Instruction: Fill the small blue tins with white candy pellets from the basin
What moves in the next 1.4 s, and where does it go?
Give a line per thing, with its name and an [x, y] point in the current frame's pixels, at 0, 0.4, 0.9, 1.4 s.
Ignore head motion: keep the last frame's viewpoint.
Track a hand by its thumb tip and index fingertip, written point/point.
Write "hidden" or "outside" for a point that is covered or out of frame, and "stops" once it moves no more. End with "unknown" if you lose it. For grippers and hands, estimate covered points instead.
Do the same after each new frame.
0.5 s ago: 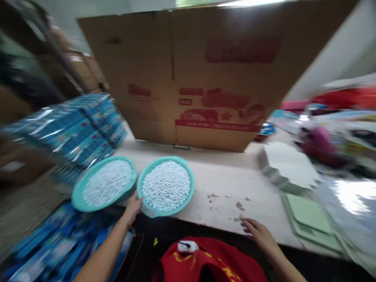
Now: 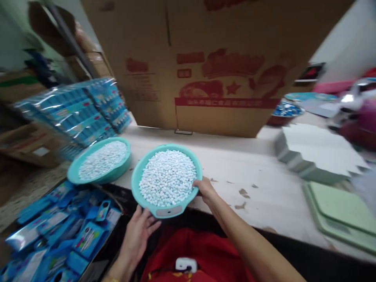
teal basin of white candy pellets: [167, 180] [220, 225] outside outside
right hand: [193, 187]/[190, 181] [285, 260]/[282, 250] unknown

